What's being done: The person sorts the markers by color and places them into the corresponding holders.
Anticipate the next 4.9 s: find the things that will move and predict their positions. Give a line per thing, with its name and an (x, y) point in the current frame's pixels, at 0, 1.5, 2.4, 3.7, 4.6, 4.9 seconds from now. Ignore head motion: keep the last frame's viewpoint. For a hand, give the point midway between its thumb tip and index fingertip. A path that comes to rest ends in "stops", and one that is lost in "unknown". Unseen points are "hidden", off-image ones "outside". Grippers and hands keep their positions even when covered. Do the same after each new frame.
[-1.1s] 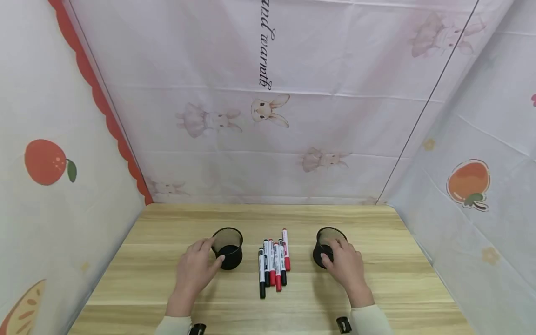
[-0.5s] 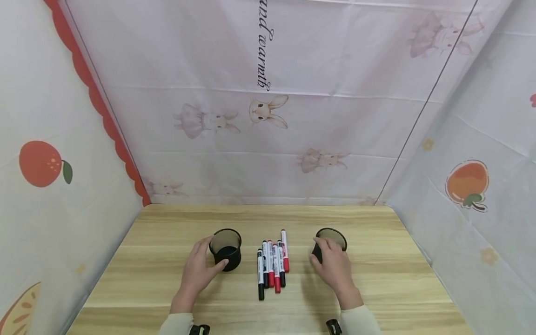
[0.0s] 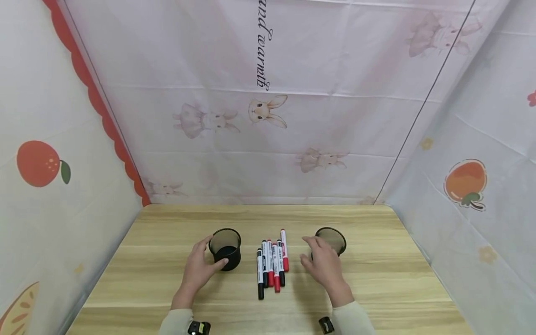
right hand: (298, 246) (286, 249) (283, 251) (282, 252) (284, 249) (282, 246)

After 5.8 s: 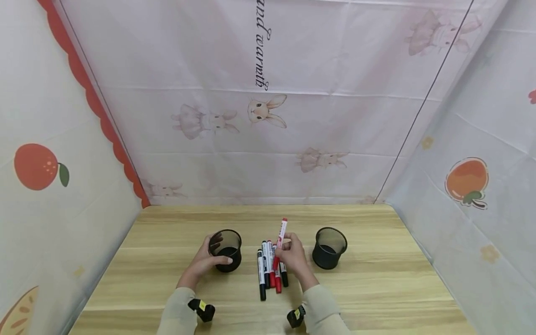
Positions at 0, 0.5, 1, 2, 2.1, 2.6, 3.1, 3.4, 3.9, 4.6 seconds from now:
white marker with red cap: (280, 244) (273, 242) (269, 238) (257, 231) (254, 233) (247, 238) (244, 239) (238, 243) (232, 247) (232, 245)
right hand: (275, 244) (269, 241) (264, 237) (255, 230) (252, 232) (244, 236) (244, 237) (240, 240) (241, 239) (244, 243)

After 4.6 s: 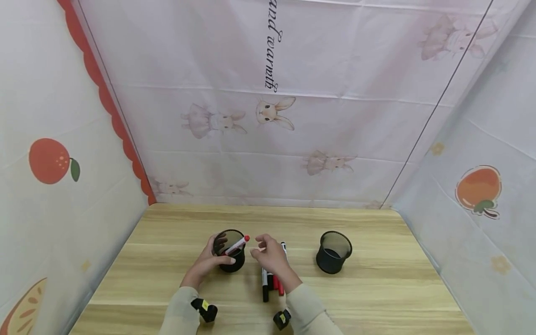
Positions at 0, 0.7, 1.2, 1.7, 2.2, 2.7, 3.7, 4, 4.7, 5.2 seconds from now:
white marker with red cap: (281, 271) (281, 271) (281, 271) (281, 271) (281, 271) (281, 270) (282, 269) (282, 263) (278, 259) (276, 253)
right hand: (249, 244) (255, 258) (262, 261) (267, 263) (270, 267) (272, 265) (274, 262) (275, 258) (273, 247) (271, 243)

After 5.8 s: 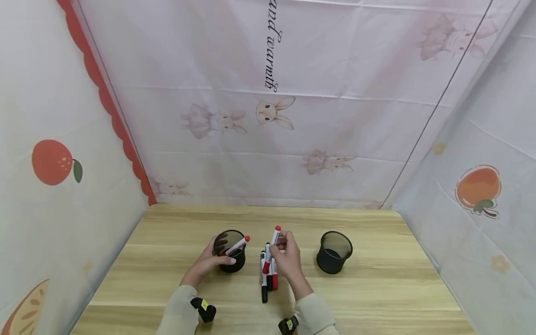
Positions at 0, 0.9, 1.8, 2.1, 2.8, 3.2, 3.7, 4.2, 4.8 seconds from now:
white marker with red cap: (271, 249) (264, 241) (256, 240) (250, 241) (244, 244) (237, 245) stops
right hand: (270, 241) (265, 237) (257, 237) (252, 238) (246, 241) (246, 241) (245, 243) (244, 247) (250, 253)

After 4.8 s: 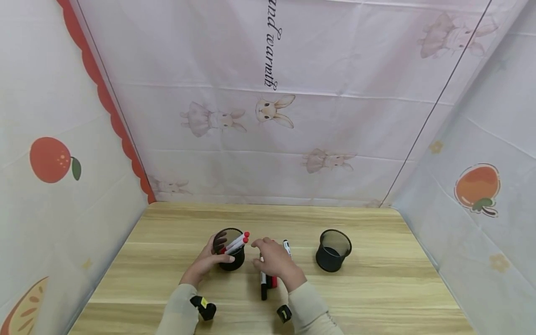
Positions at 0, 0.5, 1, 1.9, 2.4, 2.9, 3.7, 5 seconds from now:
white marker with red cap: (274, 264) (274, 264) (274, 264) (274, 264) (274, 263) (276, 263) (274, 261) (274, 250)
right hand: (249, 253) (253, 255) (262, 256) (265, 258) (268, 259) (269, 260) (267, 255) (273, 243)

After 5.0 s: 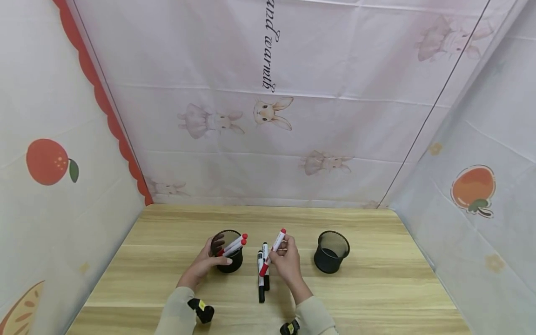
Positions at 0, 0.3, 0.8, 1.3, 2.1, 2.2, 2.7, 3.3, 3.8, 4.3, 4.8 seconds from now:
white marker with red cap: (273, 252) (271, 249) (269, 244) (265, 240) (258, 237) (257, 237) (256, 236) (249, 237) (244, 240) (240, 244) (235, 245)
right hand: (271, 244) (270, 242) (268, 239) (263, 235) (257, 232) (256, 233) (254, 231) (246, 232) (245, 234) stops

